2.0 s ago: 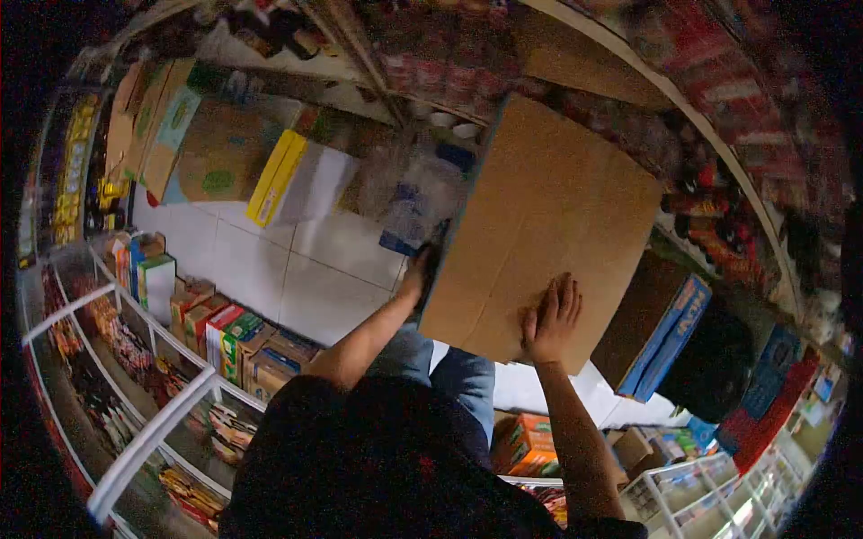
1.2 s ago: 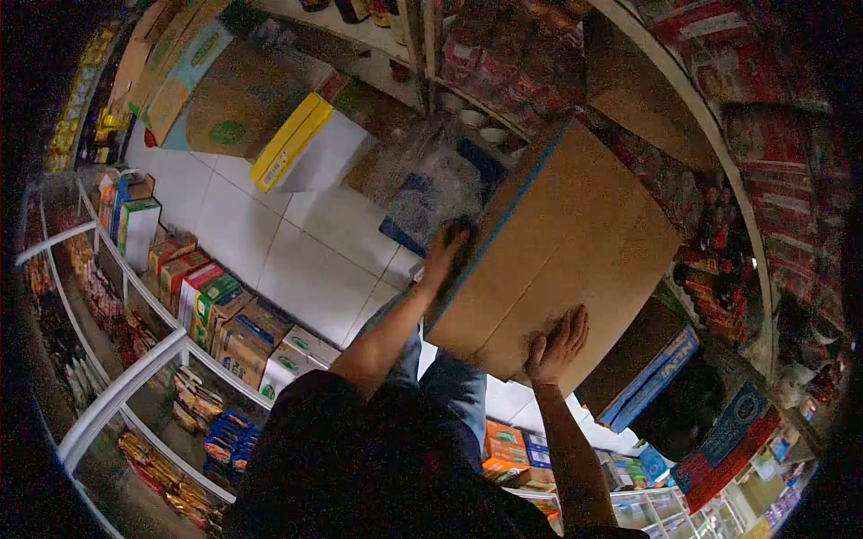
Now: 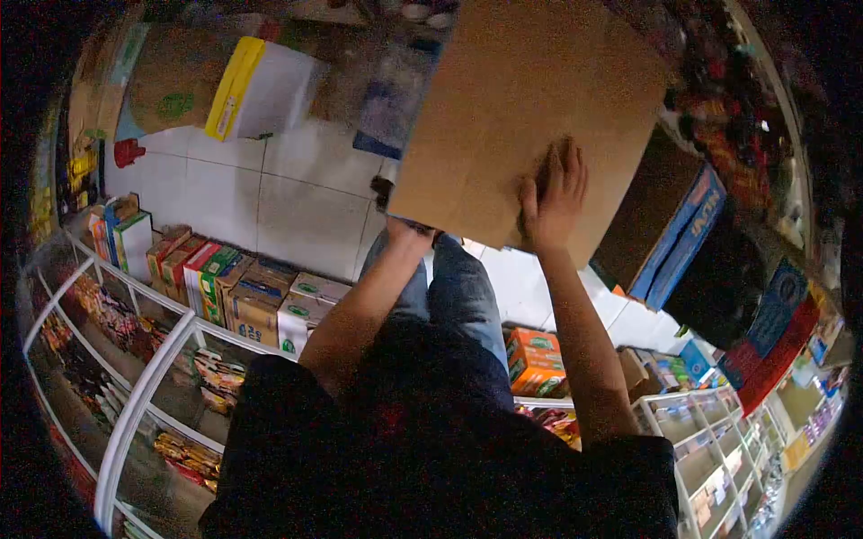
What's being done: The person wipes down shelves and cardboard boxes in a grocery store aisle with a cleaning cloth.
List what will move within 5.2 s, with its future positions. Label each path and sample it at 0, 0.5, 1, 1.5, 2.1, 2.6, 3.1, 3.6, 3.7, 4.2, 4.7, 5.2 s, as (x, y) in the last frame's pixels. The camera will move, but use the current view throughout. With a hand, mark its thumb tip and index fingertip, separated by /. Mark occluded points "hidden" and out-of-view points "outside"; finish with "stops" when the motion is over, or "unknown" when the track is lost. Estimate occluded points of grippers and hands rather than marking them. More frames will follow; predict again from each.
dark patterned cleaning cloth: (388, 199) (409, 221) (560, 268) (541, 254) (535, 249) (454, 221) (508, 235) (536, 244) (545, 245) (447, 221) (594, 238) (620, 205)
left hand: (395, 188)/(416, 183) (442, 180)/(470, 180) (548, 241)/(561, 246) (576, 250)/(592, 229) (573, 185)/(601, 171) stops
right hand: (531, 177)/(556, 146) (541, 190)/(564, 165) (585, 285)/(589, 274) (538, 253)/(557, 255) (529, 259)/(552, 258) (457, 238)/(483, 226) (495, 244)/(524, 242) (522, 253)/(546, 252) (530, 251)/(557, 252) (446, 229)/(474, 221) (597, 245)/(604, 236) (626, 209)/(630, 198)

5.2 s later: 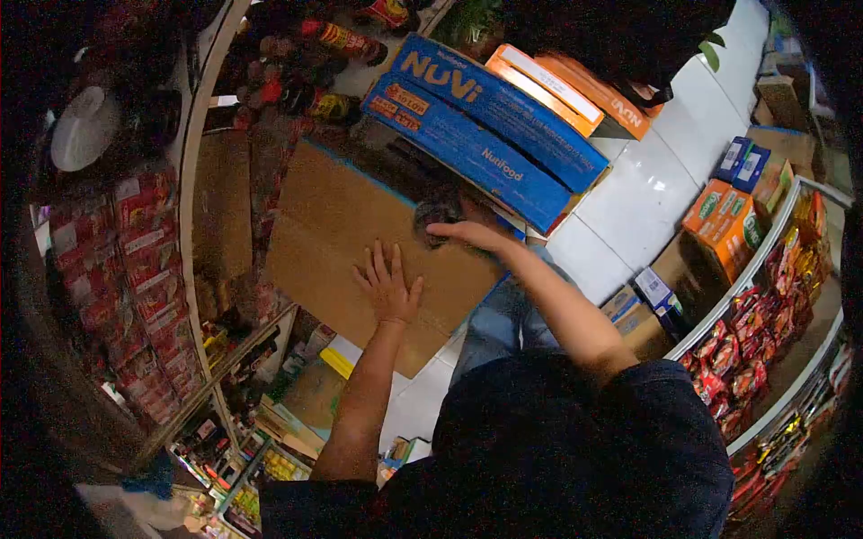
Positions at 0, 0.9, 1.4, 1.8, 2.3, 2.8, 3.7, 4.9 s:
dark patterned cleaning cloth: (437, 218) (301, 145) (371, 145) (379, 204) (381, 288) (426, 283) (415, 293) (426, 316)
left hand: (421, 275)/(394, 245) (424, 279)/(399, 249) (425, 277)/(399, 244) (423, 278)/(399, 250) (413, 290)/(391, 260) (417, 278)/(392, 250) (355, 270)/(337, 250) (333, 270)/(310, 254)
right hand: (431, 225)/(447, 179) (289, 161)/(311, 115) (371, 153)/(377, 148) (380, 211)/(385, 180) (380, 294)/(380, 258) (429, 304)/(428, 279) (416, 289)/(398, 265) (439, 320)/(420, 300)

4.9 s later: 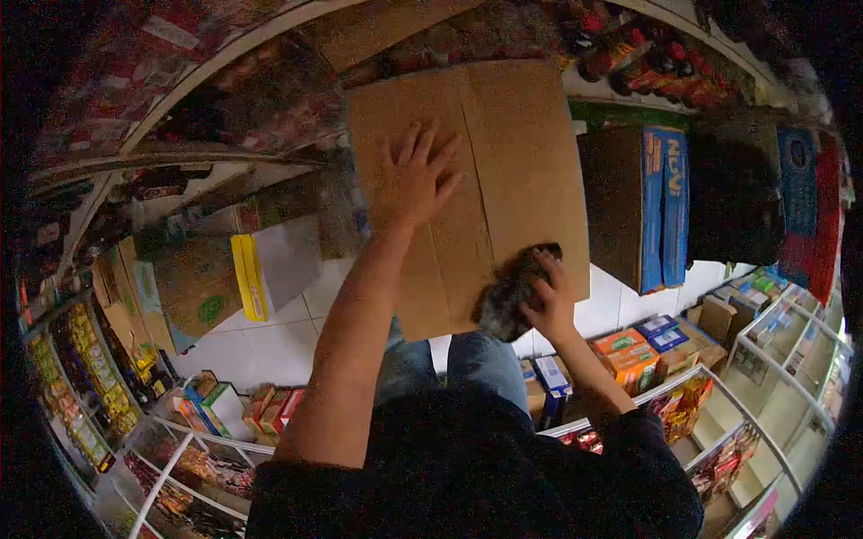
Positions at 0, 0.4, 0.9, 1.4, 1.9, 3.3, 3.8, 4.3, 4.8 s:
dark patterned cleaning cloth: (512, 291) (527, 291) (518, 273) (520, 306) (494, 152) (516, 260) (570, 258) (517, 61) (446, 95)
left hand: (459, 173)/(457, 136) (458, 172)/(457, 134) (457, 171)/(456, 136) (458, 172)/(456, 134) (457, 177)/(453, 134) (457, 171)/(459, 131) (458, 171)/(458, 130) (457, 172)/(454, 130) (455, 178)/(440, 144)
right hand: (519, 302)/(527, 274) (532, 304)/(540, 279) (502, 296)/(524, 259) (522, 327)/(524, 298) (499, 177)/(500, 140) (512, 283)/(531, 248) (563, 274)/(588, 246) (502, 74)/(527, 51) (462, 113)/(488, 76)

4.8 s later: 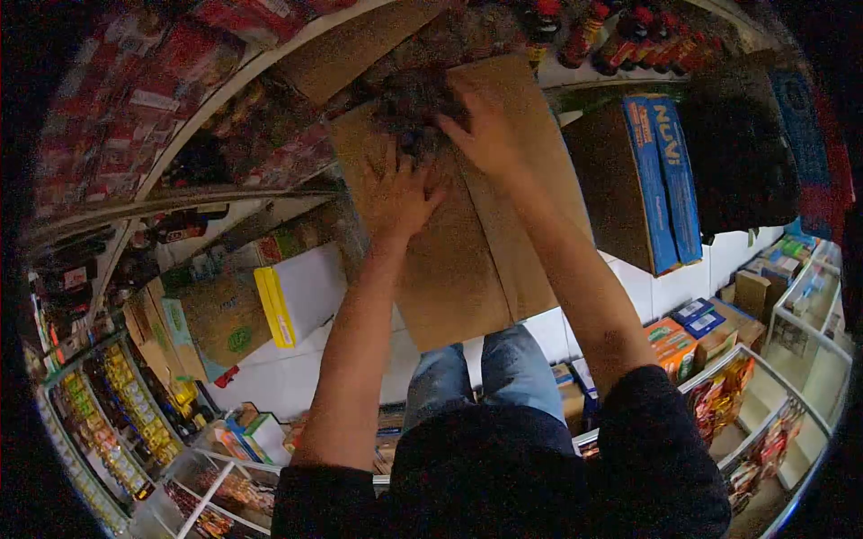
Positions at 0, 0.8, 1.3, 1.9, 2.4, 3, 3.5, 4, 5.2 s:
dark patterned cleaning cloth: (415, 108) (381, 131) (372, 162) (469, 310) (397, 155) (428, 125) (471, 272) (464, 314) (385, 197)
left hand: (443, 185)/(424, 156) (402, 115)/(390, 86) (380, 167)/(369, 140) (489, 336)/(488, 309) (409, 160)/(394, 130) (454, 120)/(435, 91) (492, 294)/(491, 266) (474, 347)/(477, 323) (401, 200)/(382, 175)
right hand: (433, 121)/(452, 82) (455, 185)/(472, 142) (453, 185)/(470, 141) (464, 181)/(469, 144) (483, 191)/(479, 158) (484, 190)/(482, 157) (500, 181)/(500, 150) (500, 183)/(501, 149) (473, 202)/(496, 150)

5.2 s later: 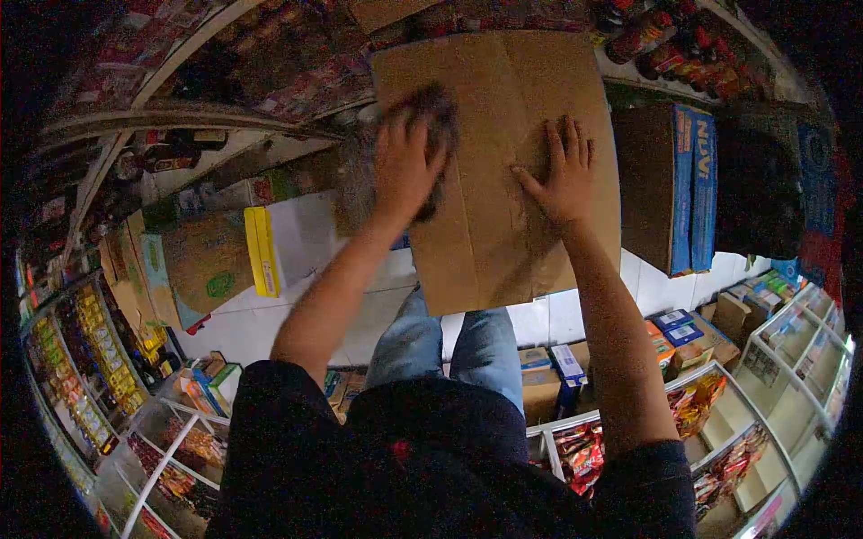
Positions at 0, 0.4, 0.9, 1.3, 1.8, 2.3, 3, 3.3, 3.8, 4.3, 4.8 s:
dark patterned cleaning cloth: (425, 141) (448, 284) (432, 277) (427, 128) (419, 229) (449, 363) (712, 404) (737, 380) (777, 351) (829, 310) (833, 299)
left hand: (441, 148)/(427, 118) (461, 306)/(450, 281) (417, 261)/(419, 253) (405, 98)/(390, 90) (412, 212)/(409, 201) (452, 344)/(445, 324) (713, 406)/(728, 384) (748, 364)/(750, 345) (784, 340)/(777, 329) unknown
right hand: (518, 166)/(553, 119) (520, 166)/(550, 120) (520, 162)/(537, 120) (520, 166)/(541, 121) (523, 165)/(546, 123) (562, 300)/(571, 267) (694, 425)/(704, 408) (721, 398)/(750, 375) (773, 358)/(788, 342) (828, 311)/(832, 309) (832, 297)/(836, 299)

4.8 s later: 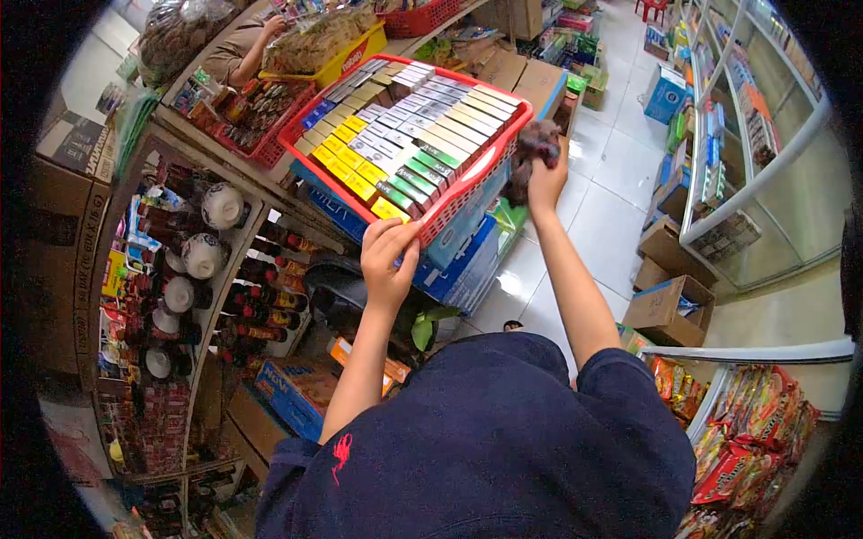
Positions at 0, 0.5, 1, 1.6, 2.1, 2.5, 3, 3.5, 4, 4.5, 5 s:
dark patterned cleaning cloth: (534, 154) (512, 191) (492, 167) (501, 146) (385, 268) (308, 202) (302, 169) (286, 134) (306, 161) (378, 222) (427, 238)
left hand: (414, 240)/(417, 226) (414, 239)/(417, 225) (409, 240)/(402, 233) (410, 237)/(404, 237) (409, 282)/(375, 263) (288, 191)/(257, 170) (297, 165)/(288, 156) (283, 135)/(276, 126) (306, 167)/(299, 156) (377, 235)/(373, 220) (441, 277)/(410, 195)
right hand: (525, 162)/(540, 139) (512, 195)/(513, 174) (500, 172)/(487, 155) (519, 156)/(505, 134) (434, 302)/(385, 260) (406, 231)/(393, 204) (398, 226)/(390, 206) (399, 223)/(391, 206) (400, 222)/(395, 211) (401, 224)/(394, 206) (414, 259)/(414, 204)

